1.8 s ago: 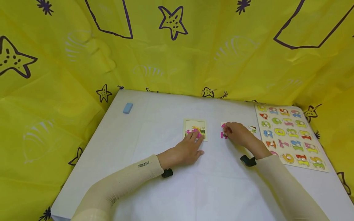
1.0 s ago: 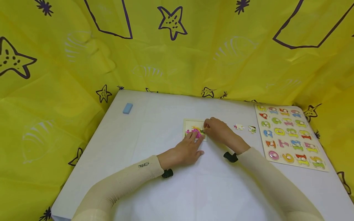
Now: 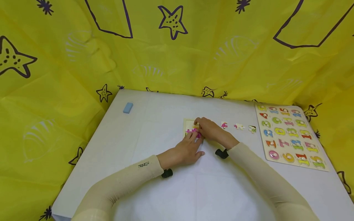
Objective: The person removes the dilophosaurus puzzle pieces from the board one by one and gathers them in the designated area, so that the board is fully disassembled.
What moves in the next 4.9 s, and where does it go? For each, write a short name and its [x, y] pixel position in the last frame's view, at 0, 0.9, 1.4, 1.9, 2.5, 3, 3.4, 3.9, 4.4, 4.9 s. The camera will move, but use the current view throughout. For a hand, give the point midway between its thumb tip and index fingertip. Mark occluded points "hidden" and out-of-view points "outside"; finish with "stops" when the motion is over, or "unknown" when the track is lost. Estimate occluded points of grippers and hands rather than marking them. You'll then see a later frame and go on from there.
pink and orange jigsaw piece: [196, 129] [196, 129] [196, 128] [196, 128] [198, 126] [221, 123] [237, 126] [241, 139] stops
right hand: [198, 127] [199, 126] [200, 126] [199, 126] [203, 124] [226, 120] [242, 123] [244, 134] stops

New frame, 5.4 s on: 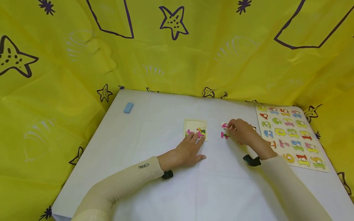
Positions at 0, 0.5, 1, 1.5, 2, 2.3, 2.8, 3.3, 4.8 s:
green and orange jigsaw piece: [201, 131] [201, 131] [201, 130] [201, 130] [201, 130] [202, 130] [226, 125] [254, 140] hidden
right hand: [230, 130] [208, 128] [206, 131] [206, 129] [206, 128] [208, 128] [233, 123] [260, 138] [240, 136]

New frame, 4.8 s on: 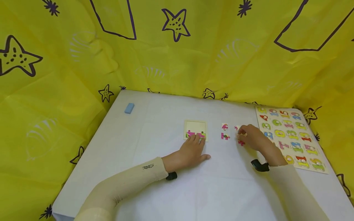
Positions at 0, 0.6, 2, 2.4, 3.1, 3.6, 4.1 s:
pink and green corner jigsaw piece: [189, 134] [189, 134] [189, 134] [189, 133] [203, 126] [224, 142] [225, 149]
right hand: [241, 137] [204, 133] [192, 132] [192, 132] [207, 124] [228, 139] [228, 146]

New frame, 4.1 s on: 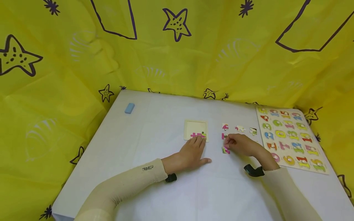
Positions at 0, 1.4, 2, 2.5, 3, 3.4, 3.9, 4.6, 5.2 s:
mostly pink jigsaw piece: [195, 136] [195, 136] [195, 135] [195, 135] [195, 135] [195, 135] [196, 135] [230, 140] [241, 155]
right hand: [228, 146] [199, 133] [197, 136] [197, 136] [197, 135] [197, 136] [199, 134] [232, 138] [243, 153]

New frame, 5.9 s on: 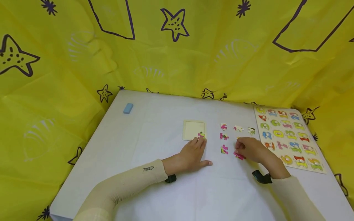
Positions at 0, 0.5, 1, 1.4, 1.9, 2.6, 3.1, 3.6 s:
green corner jigsaw piece with pink patch: [201, 135] [201, 135] [201, 135] [202, 136] [202, 135] [212, 130] [250, 142] [255, 158]
right hand: [239, 151] [216, 138] [204, 135] [205, 136] [204, 135] [215, 131] [253, 141] [258, 156]

